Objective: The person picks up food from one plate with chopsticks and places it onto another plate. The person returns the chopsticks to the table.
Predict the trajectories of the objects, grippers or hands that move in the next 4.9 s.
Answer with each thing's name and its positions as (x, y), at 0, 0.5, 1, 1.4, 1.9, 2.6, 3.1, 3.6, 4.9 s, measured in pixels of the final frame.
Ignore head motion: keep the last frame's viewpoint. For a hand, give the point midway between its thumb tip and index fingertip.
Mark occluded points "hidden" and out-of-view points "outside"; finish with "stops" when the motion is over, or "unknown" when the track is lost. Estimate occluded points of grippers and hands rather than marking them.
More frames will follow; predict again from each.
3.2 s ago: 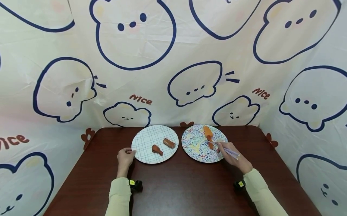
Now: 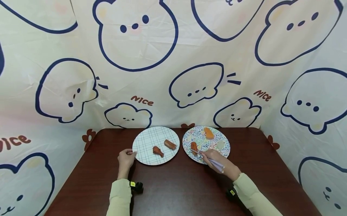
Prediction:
lavender chopsticks: (209, 160) (209, 162) (210, 159) (208, 163) (208, 165) (206, 163) (203, 159) (196, 155) (183, 159)
orange-brown chicken wing: (194, 148) (194, 147) (194, 149) (193, 148) (194, 145) (190, 142) (186, 139) (180, 137) (167, 143)
right hand: (197, 157) (197, 154) (198, 158) (196, 156) (197, 156) (194, 154) (190, 151) (183, 147) (171, 152)

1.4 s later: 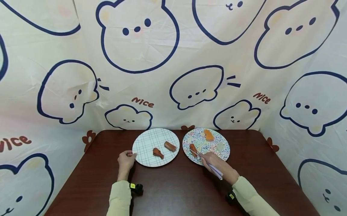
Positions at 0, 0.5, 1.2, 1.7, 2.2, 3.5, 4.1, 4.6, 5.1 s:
lavender chopsticks: (208, 164) (208, 166) (207, 165) (203, 161) (196, 157) (183, 160) (179, 161) (182, 160) (184, 159)
orange-brown chicken wing: (193, 149) (194, 147) (190, 144) (187, 141) (180, 138) (168, 145) (164, 150) stops
right hand: (196, 158) (197, 158) (194, 155) (190, 152) (184, 149) (171, 153) (167, 156) (170, 155) (172, 156)

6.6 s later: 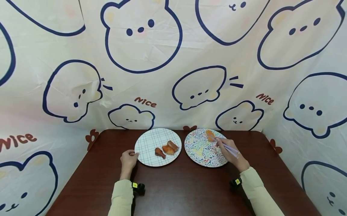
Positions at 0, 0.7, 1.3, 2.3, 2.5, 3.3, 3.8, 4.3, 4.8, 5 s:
lavender chopsticks: (224, 146) (230, 141) (224, 145) (218, 145) (217, 146) (215, 151) (214, 151) (213, 151) stops
golden fried chicken piece: (210, 136) (211, 136) (209, 136) (207, 136) (207, 136) (204, 136) (203, 135) (202, 135) stops
right hand: (212, 143) (219, 139) (214, 144) (209, 144) (208, 143) (205, 145) (204, 145) (203, 145) stops

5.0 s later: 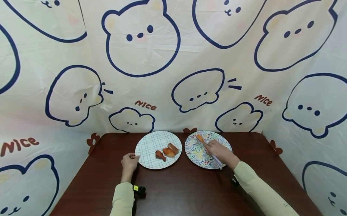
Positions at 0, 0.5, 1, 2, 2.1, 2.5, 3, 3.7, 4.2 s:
lavender chopsticks: (211, 154) (209, 154) (206, 154) (197, 154) (196, 154) (192, 155) (186, 156) (179, 155) (176, 153)
golden fried chicken piece: (200, 138) (197, 138) (193, 137) (184, 138) (183, 139) (179, 139) (173, 140) (168, 140) (166, 139)
right hand: (201, 148) (198, 147) (194, 147) (186, 148) (185, 148) (181, 149) (175, 150) (168, 149) (165, 148)

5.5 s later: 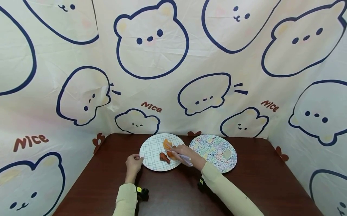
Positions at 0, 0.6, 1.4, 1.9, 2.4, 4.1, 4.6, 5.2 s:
lavender chopsticks: (179, 156) (187, 156) (227, 155) (246, 161) (247, 160) hidden (244, 157) (239, 159)
right hand: (167, 152) (176, 156) (214, 154) (234, 158) (235, 156) unknown

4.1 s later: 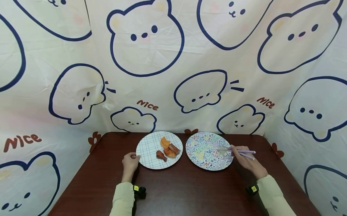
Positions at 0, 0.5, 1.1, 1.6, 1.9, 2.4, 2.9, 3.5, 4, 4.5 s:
lavender chopsticks: hidden (240, 154) (235, 156) (235, 153) (232, 151) (231, 150) (232, 148) (231, 150) (225, 155) (224, 156)
pale translucent dumpling: hidden (222, 149) (219, 147) (216, 145) stops

